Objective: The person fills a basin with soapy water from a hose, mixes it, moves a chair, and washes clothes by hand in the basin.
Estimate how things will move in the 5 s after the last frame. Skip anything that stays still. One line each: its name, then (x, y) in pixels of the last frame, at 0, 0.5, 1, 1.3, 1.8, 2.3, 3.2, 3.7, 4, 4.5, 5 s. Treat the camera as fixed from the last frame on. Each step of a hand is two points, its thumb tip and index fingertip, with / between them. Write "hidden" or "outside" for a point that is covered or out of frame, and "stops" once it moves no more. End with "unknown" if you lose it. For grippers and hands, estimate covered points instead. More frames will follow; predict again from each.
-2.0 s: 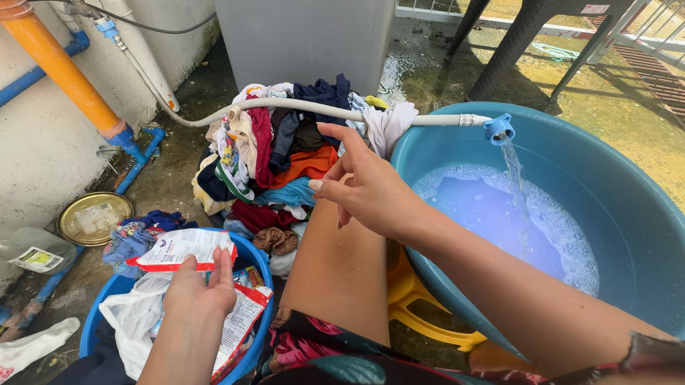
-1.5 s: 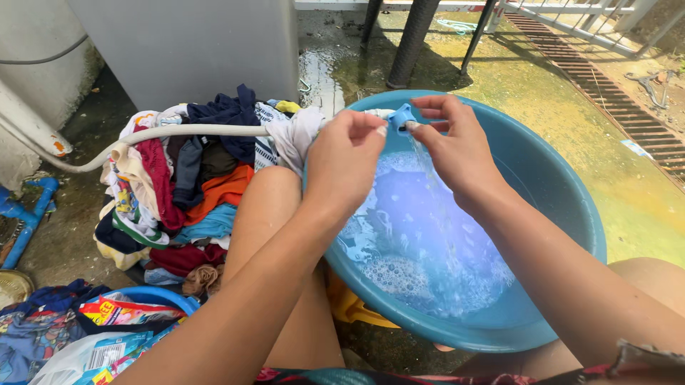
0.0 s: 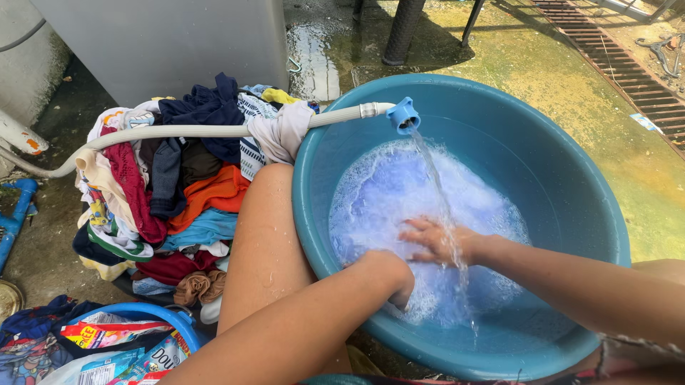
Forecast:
left hand: (397, 306)/(393, 293) (403, 310)/(398, 297) (390, 303)/(391, 287) (379, 284)/(374, 263) (401, 310)/(387, 289) (403, 247)/(403, 226) (436, 261)/(431, 246) (395, 299)/(424, 284) (390, 247)/(395, 225) (405, 317)/(399, 300) (384, 286)/(371, 267)
right hand: (416, 251)/(406, 235) (423, 239)/(408, 214) (429, 224)/(446, 226) (435, 264)/(421, 233) (444, 254)/(447, 240) (453, 258)/(456, 231) (461, 241)/(464, 213) (453, 305)/(419, 268) (452, 235)/(450, 215) (415, 267)/(411, 247) (424, 263)/(410, 255)

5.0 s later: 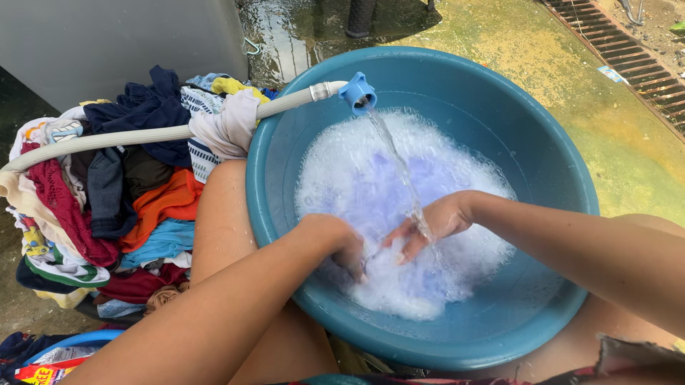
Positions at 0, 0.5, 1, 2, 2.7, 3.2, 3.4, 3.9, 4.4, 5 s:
left hand: (361, 282)/(348, 261) (380, 319)/(364, 308) (370, 282)/(360, 263) (366, 250)/(371, 200) (408, 243)/(416, 234) (423, 235)/(443, 219) (414, 203)/(412, 187) (386, 224)/(392, 204) (392, 236)/(376, 217) (389, 215)/(382, 201)
right hand: (401, 252)/(388, 244) (386, 258)/(374, 250) (373, 254)/(355, 239) (437, 256)/(409, 243) (447, 314)/(440, 297) (411, 307)/(398, 289) (412, 311)/(403, 286) (407, 315)/(399, 290) (409, 297)/(401, 273) (421, 272)/(417, 242)

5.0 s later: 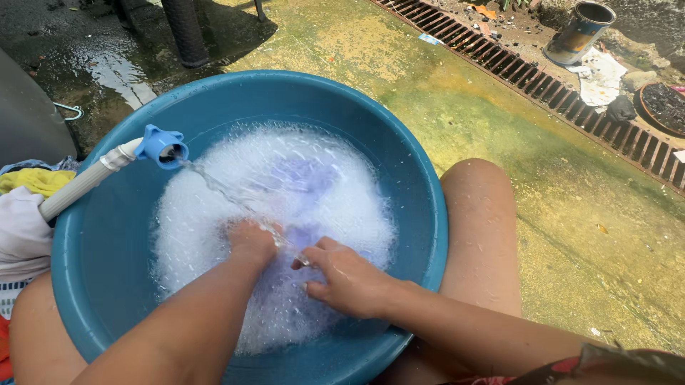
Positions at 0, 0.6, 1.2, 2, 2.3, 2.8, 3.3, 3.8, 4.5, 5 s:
left hand: (291, 236)/(282, 224) (285, 236)/(317, 239) (295, 268)/(294, 247) (267, 276)/(262, 249) (219, 252)/(218, 240) (236, 246)/(241, 210) (236, 257)/(234, 252) (237, 276)/(245, 261) (293, 330)/(320, 305) (260, 221)/(261, 215)
right hand: (312, 288)/(302, 259) (307, 272)/(301, 242) (297, 274)/(289, 239) (343, 259)/(325, 235) (326, 300)/(320, 287) (346, 317)/(332, 296) (334, 275)/(306, 270) (313, 260)/(294, 245) (311, 228)/(309, 223) (295, 288)/(275, 274)

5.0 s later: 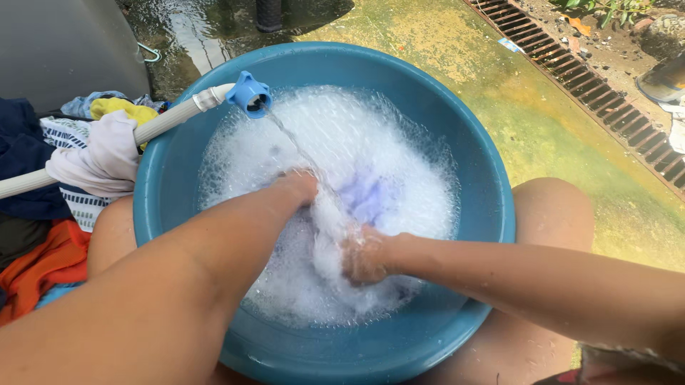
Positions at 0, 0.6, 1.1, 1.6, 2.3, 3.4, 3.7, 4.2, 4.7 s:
left hand: (319, 194)/(319, 188) (362, 295)/(364, 279) (322, 204)/(317, 196) (379, 226)/(378, 204) (387, 281)/(385, 260) (420, 289)/(414, 263) (339, 236)/(345, 210) (355, 218)/(355, 201) (406, 294)/(408, 269)
right hand: (349, 270)/(331, 251) (354, 199)/(353, 194) (384, 178)/(386, 175) (354, 268)/(342, 254) (321, 225)/(317, 216) (322, 236)/(327, 229) (387, 188)/(377, 189) (347, 259)/(327, 243) (288, 252)/(275, 230)

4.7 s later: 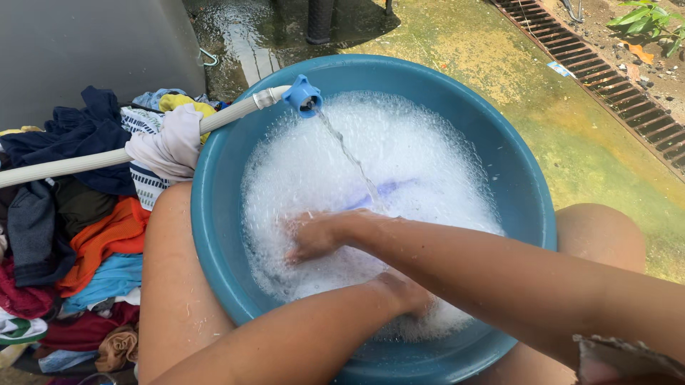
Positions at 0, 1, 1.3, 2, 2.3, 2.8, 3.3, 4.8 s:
left hand: (417, 294)/(421, 270) (311, 206)/(311, 188) (397, 301)/(400, 281) (416, 219)/(402, 207) (308, 213)/(312, 207) (343, 211)/(334, 199) (400, 202)/(389, 192) (312, 225)/(314, 224)
right hand: (303, 244)/(291, 223) (404, 185)/(405, 182) (302, 238)/(302, 224) (347, 253)/(334, 232) (397, 190)/(401, 189) (391, 180)/(381, 179) (372, 250)/(353, 224) (412, 258)/(404, 244)

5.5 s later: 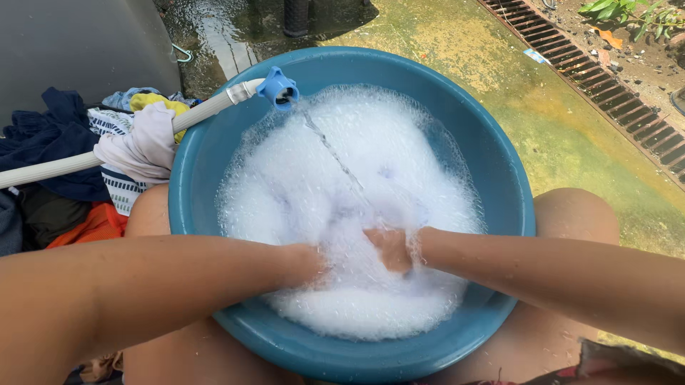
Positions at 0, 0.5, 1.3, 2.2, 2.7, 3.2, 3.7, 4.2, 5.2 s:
left hand: (330, 277)/(332, 276) (345, 169)/(359, 165) (357, 168)/(362, 171) (334, 133)/(345, 143) (239, 188)/(240, 188) (328, 178)/(354, 175) (344, 141)/(367, 141) (304, 158)/(329, 153) (300, 125)/(321, 133)
right hand: (366, 263)/(354, 246) (369, 169)/(357, 178) (352, 152)/(353, 164) (348, 111)/(341, 126) (273, 195)/(269, 190) (364, 146)/(353, 156) (343, 164)/(332, 176) (347, 129)/(333, 133) (349, 138)/(308, 145)

